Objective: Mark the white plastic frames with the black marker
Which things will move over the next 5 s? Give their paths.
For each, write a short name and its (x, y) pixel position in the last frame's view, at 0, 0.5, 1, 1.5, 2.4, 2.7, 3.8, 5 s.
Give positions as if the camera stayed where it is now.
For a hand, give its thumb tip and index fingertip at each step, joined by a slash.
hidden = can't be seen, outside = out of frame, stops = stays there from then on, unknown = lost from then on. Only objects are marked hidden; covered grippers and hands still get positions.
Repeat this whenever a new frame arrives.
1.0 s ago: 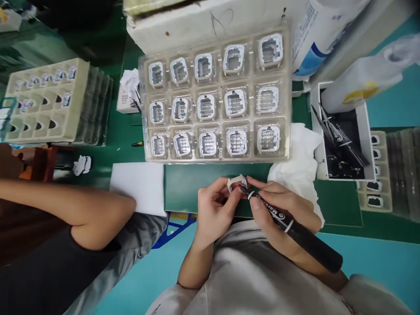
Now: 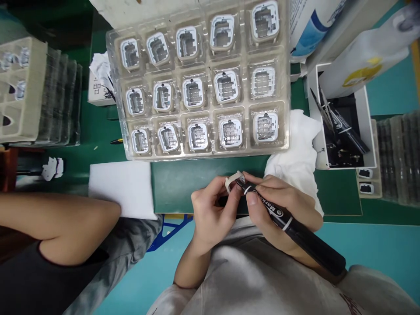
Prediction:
left hand: (240, 188)/(236, 195) (238, 188)/(234, 197) (236, 187)/(231, 199) (236, 189)/(231, 201) (237, 186)/(230, 200) (238, 190)/(232, 201) (243, 191)/(234, 199) (242, 192)/(231, 202)
right hand: (248, 190)/(250, 193) (245, 193)/(246, 202) (247, 191)/(248, 198) (246, 195)/(246, 202) (246, 191)/(246, 198) (246, 191)/(247, 200) (250, 191)/(251, 200) (248, 195)/(249, 204)

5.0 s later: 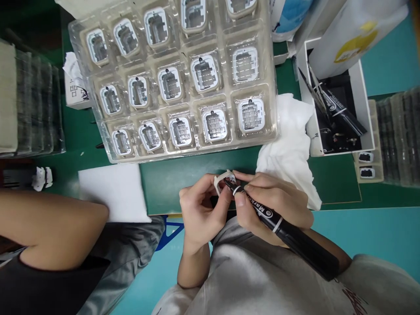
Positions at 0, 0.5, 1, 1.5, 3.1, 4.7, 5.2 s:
black marker: (282, 228) (287, 229) (294, 241) (291, 236) (318, 235) (327, 207) hidden
white plastic frame: (224, 182) (223, 182) (220, 181) (222, 180) (250, 63) (250, 56) (250, 56)
white plastic frame: (97, 45) (97, 45) (97, 45) (97, 45) (97, 45) (90, 35) (51, 21)
left hand: (234, 186)/(224, 198) (234, 182)/(229, 188) (236, 191)/(226, 185) (240, 186)/(229, 185) (248, 46)/(247, 41) (114, 42)/(101, 49) (87, 43)/(52, 33)
right hand: (238, 190)/(237, 199) (239, 193)/(241, 201) (242, 201)/(248, 219) (237, 200)/(243, 211) (277, 205)/(287, 202) (306, 188)/(308, 191) unknown

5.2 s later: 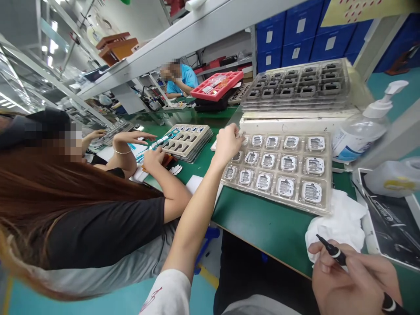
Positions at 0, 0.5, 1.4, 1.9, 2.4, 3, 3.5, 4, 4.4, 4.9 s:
black marker: hidden hidden (315, 261) (316, 262) (305, 266) (312, 267) stops
white plastic frame: (242, 138) (267, 218) (272, 224) stops
left hand: (241, 141)/(238, 139) (277, 218)/(273, 217) (275, 227)/(279, 225) (275, 227)/(277, 225) (275, 228)/(276, 227) stops

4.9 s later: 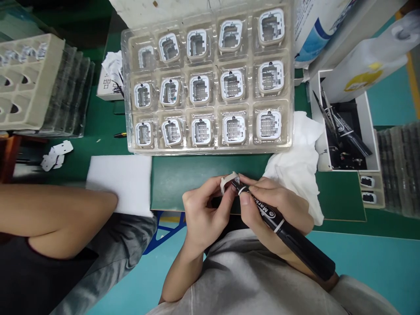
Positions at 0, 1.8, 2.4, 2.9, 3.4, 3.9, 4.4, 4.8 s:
black marker: (283, 229) (307, 234) (303, 228) (304, 229) (305, 231) (291, 233) (288, 231) (279, 243)
white plastic frame: (230, 183) (140, 48) hidden hidden (142, 51) stops
white plastic frame: (169, 47) (169, 47) (169, 47) (170, 41) (184, 175) (230, 184) stops
left hand: (234, 186)/(237, 186) (146, 45)/(126, 42) (178, 51)/(165, 49) (172, 32)/outside (202, 164)/(196, 161) (244, 187)/(240, 189) (241, 185)/(241, 188) (240, 189)/(240, 190)
right hand: (243, 191)/(242, 195) (258, 201)/(268, 205) (257, 198)/(262, 202) unknown

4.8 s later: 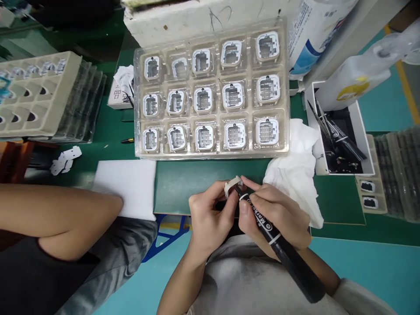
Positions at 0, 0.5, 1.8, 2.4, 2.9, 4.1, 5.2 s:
black marker: (278, 243) (281, 238) (286, 232) (290, 235) stops
right hand: (241, 199)/(242, 206) (242, 196)/(242, 201) (245, 196)/(243, 197) (247, 196)/(247, 201) stops

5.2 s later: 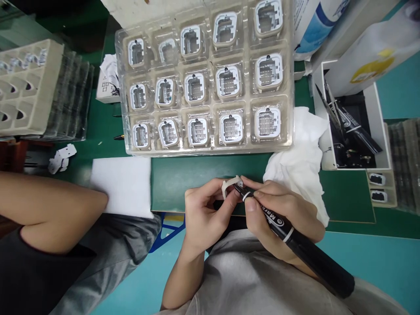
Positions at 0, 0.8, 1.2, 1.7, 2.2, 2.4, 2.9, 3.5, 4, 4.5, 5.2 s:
black marker: (291, 237) (293, 238) (292, 240) (292, 241) (290, 239) (290, 239) (290, 239) (292, 240) (290, 248) (287, 242) (286, 242)
right hand: (246, 193)/(246, 203) (247, 194)/(246, 203) (247, 195)/(249, 205) (246, 198)/(247, 206) (244, 194)/(247, 202) (244, 195)/(246, 203) (245, 195)/(248, 203) (247, 197)/(250, 207) (247, 201)/(244, 212) (245, 196)/(246, 206) (245, 196)/(244, 205)

